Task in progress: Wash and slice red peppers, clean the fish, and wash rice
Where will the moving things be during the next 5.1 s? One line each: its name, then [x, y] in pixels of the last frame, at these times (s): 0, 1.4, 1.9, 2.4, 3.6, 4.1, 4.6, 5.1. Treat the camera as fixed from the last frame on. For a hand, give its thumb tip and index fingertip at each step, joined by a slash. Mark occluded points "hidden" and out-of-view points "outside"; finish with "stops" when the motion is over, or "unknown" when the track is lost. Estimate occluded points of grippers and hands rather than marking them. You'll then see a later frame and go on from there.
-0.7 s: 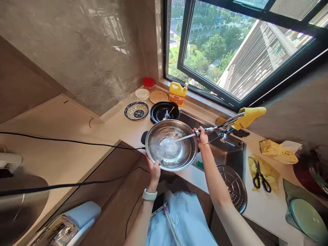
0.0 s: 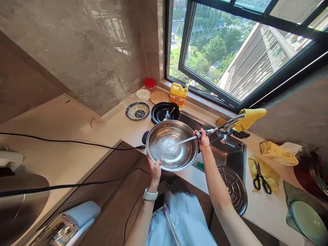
red electric pot with steel interior: [172, 146] [171, 145] [169, 146] [171, 147] [174, 148] [180, 146] stops
black power cord: [72, 141] [72, 141] [72, 141] [72, 141] [72, 141] [4, 146] [18, 145] [34, 142]
left hand: [159, 162]/[150, 149] [159, 161]/[149, 149] [158, 160]/[149, 150] [158, 161]/[150, 150] [149, 147]/[148, 141] [140, 149]/[140, 147] [145, 154]/[146, 151] [144, 155]/[145, 152]
right hand: [201, 128]/[200, 131] [214, 125]/[216, 126] unknown

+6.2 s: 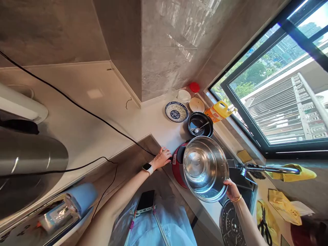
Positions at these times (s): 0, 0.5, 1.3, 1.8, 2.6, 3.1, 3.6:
red electric pot with steel interior: [203, 168] [200, 167] [146, 128] [147, 124] [152, 121] [166, 113] [171, 113]
blue and white patterned plate: [176, 111] [176, 111] [176, 111] [185, 111] [196, 111] [211, 134] [205, 166]
black power cord: [85, 110] [76, 99] stops
left hand: [171, 160]/[172, 159] [180, 164]/[174, 149] [118, 132]/[111, 123] [123, 129]/[115, 123] [132, 128]/[129, 126] [149, 119]/[145, 115] [185, 146]/[179, 133]
right hand: [223, 182]/[226, 181] [221, 181]/[223, 183] [175, 133]/[175, 130] unknown

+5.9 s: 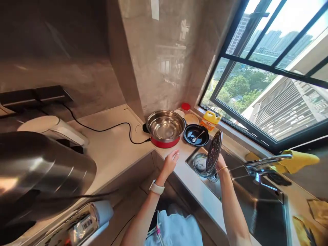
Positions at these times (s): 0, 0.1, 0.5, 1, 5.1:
perforated steel steamer tray: hidden [199, 132] [165, 123] [164, 123] hidden
left hand: [179, 152]/[180, 148] [169, 147]/[169, 143] [147, 145]/[147, 143] [147, 144]/[146, 142] outside

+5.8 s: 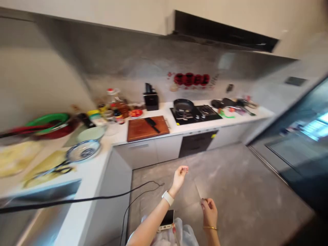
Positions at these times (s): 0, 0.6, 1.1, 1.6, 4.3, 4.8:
blue and white patterned plate: [84, 150] [84, 150] [83, 148] [55, 154] outside outside
left hand: [188, 168]/[188, 169] [114, 152]/[114, 153] [80, 157]/[78, 159] [47, 168]/[49, 168] outside outside
right hand: [203, 200]/[208, 207] [140, 146]/[143, 146] [101, 145]/[100, 143] unknown

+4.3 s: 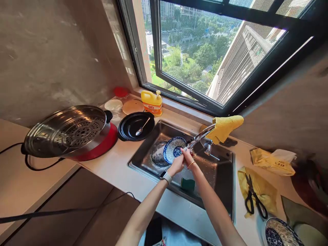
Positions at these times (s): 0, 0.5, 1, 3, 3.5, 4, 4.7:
blue and white patterned plate: [175, 150] [172, 153] [170, 151] [178, 236] hidden hidden hidden
left hand: [187, 161]/[187, 153] [183, 147]/[183, 144] [182, 147]/[182, 142] [193, 235]/[164, 203] unknown

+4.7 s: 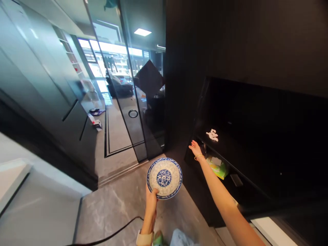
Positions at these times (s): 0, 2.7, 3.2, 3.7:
blue and white patterned plate: [164, 178] [159, 132] [164, 127] [166, 127]
black cabinet door: [184, 103] [150, 84] stops
left hand: [157, 189]/[152, 178] [154, 135]/[152, 132] [159, 127]/[159, 124] [160, 127]/[161, 125]

